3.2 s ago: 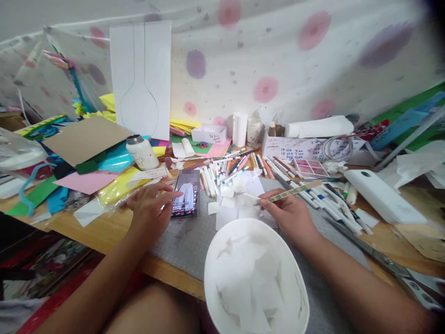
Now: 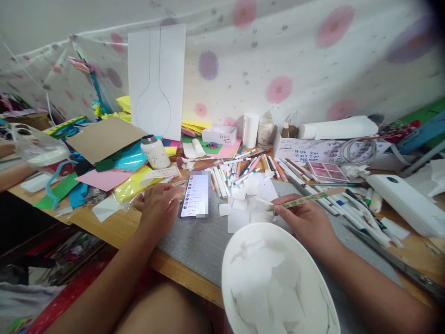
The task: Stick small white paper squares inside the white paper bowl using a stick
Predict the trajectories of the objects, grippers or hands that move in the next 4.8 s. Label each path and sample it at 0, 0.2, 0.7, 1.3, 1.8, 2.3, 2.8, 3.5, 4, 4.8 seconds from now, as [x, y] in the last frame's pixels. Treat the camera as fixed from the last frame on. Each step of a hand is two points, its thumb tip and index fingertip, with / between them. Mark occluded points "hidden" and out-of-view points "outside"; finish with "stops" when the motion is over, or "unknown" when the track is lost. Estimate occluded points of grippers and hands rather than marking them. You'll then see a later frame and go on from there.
left hand: [171, 197]/[183, 191] [173, 196]/[183, 190] [176, 194]/[186, 190] [171, 201]/[184, 206] [175, 203]/[190, 201] [176, 198]/[191, 193] [177, 196]/[192, 192] [175, 207]/[191, 213] [169, 209]/[186, 214] [172, 214]/[189, 218]

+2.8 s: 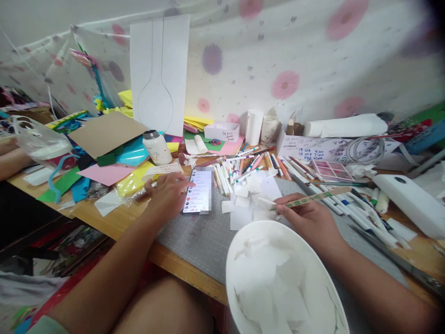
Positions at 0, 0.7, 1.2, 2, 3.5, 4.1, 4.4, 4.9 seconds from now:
left hand: [179, 192]/[194, 188] [177, 203]/[193, 209] [171, 205]/[188, 210] [174, 210]/[191, 214] [178, 205]/[189, 200] [181, 207]/[192, 200] [194, 216]/[206, 209] [180, 206]/[189, 199]

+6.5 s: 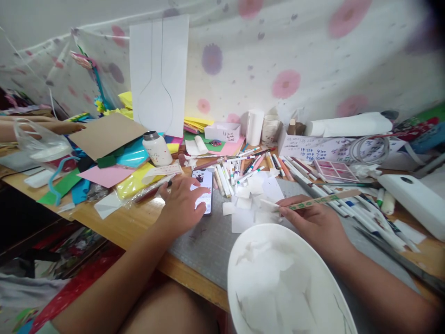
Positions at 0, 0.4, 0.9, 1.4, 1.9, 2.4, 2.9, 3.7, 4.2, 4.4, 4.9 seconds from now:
flat wooden stick with green print: [321, 200] [327, 198] [415, 201] [439, 231] [411, 221] outside outside [410, 227] [422, 233] outside outside
small white paper squares: [270, 206] [274, 202] [311, 210] [301, 213] [292, 209] [288, 204] [288, 205] [287, 217] [285, 219] [283, 218] [285, 229]
left hand: [198, 202]/[208, 195] [202, 196]/[209, 189] [309, 216]/[328, 201] [294, 225]/[305, 209] [300, 226]/[290, 204] [296, 217]/[284, 198] [288, 214]/[279, 194] [279, 210]/[285, 205] [284, 220]/[282, 214] [278, 216]/[279, 210] [268, 224]/[280, 220]
right hand: [280, 207]/[277, 213] [281, 203]/[282, 208] [318, 201]/[324, 202] [322, 226]/[333, 225] [353, 223]/[341, 226] [338, 233]/[346, 230] [332, 244]/[342, 244] [354, 234]/[340, 234] [362, 244]/[350, 245] [352, 244]/[345, 242] [342, 256]/[336, 252]

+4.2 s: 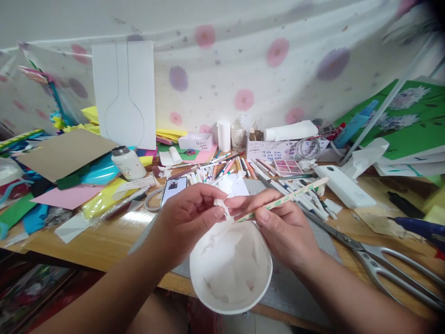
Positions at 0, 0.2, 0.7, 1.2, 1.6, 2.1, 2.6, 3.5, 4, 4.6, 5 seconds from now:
flat wooden stick with green print: [282, 199] [290, 205] [295, 214] [298, 206] [291, 194] [288, 196] [279, 188] [283, 184] [287, 193] [299, 206] [309, 218]
small white paper squares: [222, 207] [222, 206] [223, 214] [226, 218] [228, 207] [229, 209] [230, 210] [244, 203] [238, 228] [219, 224] [218, 234]
left hand: [226, 209]/[225, 204] [224, 207]/[225, 202] [217, 214]/[223, 209] [217, 215]/[222, 217] [221, 214]/[210, 210] [233, 218]/[231, 196] [225, 204]/[225, 190] [216, 250]/[206, 249] [212, 222]/[212, 221] [226, 219]/[220, 230] [230, 221]/[217, 239]
right hand: [259, 212]/[252, 214] [255, 214]/[248, 213] [250, 223]/[241, 219] [256, 207]/[250, 206] [265, 195]/[260, 198] [263, 199]/[258, 201] [266, 187]/[264, 195] [272, 184]/[268, 190] [269, 199]/[263, 204] [266, 219]/[255, 215] [266, 233]/[259, 225]

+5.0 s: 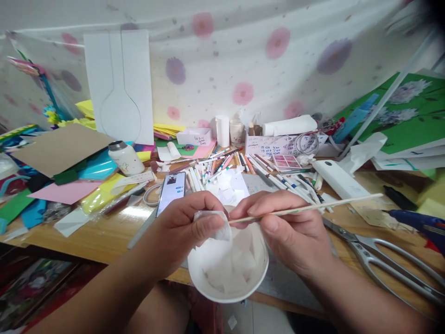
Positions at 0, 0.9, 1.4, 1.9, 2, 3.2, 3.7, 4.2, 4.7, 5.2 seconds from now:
flat wooden stick with green print: [305, 208] [322, 215] [321, 210] [297, 184] [298, 181] [323, 228] [324, 229] [325, 228] [296, 193] [288, 194]
small white paper squares: [216, 225] [221, 211] [225, 211] [206, 187] [222, 194] [229, 226] [230, 223] [229, 211] [220, 206] [226, 214]
left hand: [228, 213]/[215, 231] [227, 212]/[214, 203] [229, 207]/[215, 204] [214, 184]/[208, 193] [225, 184]/[221, 189] [224, 217]/[217, 221] [224, 217]/[220, 222] [235, 213]/[223, 215] [206, 192]/[188, 199] [226, 206]/[227, 218]
right hand: [262, 223]/[256, 215] [254, 222]/[247, 223] [256, 216]/[248, 221] [262, 188]/[258, 192] [264, 183]/[260, 188] [249, 232]/[239, 230] [247, 232]/[237, 234] [247, 224]/[237, 227] [265, 201]/[266, 204] [258, 203]/[260, 206]

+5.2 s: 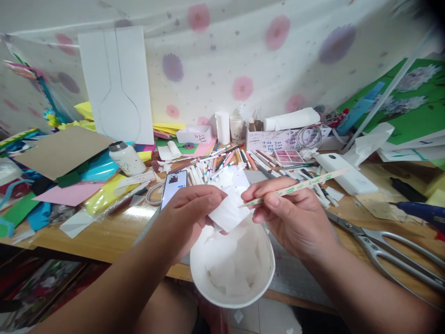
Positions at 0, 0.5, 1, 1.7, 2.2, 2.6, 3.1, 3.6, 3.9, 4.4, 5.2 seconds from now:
flat wooden stick with green print: [293, 188] [329, 221] [319, 217] [323, 208] [328, 213] [335, 216] [334, 217] [333, 213] [334, 211] [336, 211] [334, 215]
small white paper squares: [229, 211] [224, 212] [216, 224] [215, 221] [216, 225] [218, 227] [217, 228] [217, 230] [217, 231] [219, 233] [229, 220]
left hand: [229, 203]/[231, 215] [230, 209]/[229, 219] [228, 204]/[231, 218] [227, 201]/[219, 225] [236, 206]/[222, 234] [238, 210]/[224, 237] [236, 212]/[223, 238] [236, 215]/[222, 241] [237, 215]/[222, 243] [237, 221]/[219, 246] [235, 222]/[223, 231]
right hand: [262, 199]/[264, 202] [255, 226]/[245, 226] [251, 231]/[243, 231] [257, 222]/[248, 220] [258, 221]/[249, 216] [256, 221]/[249, 217] [255, 221]/[248, 220] [256, 218]/[248, 220] [257, 222]/[249, 222] [256, 222]/[249, 226] [254, 222]/[244, 224]

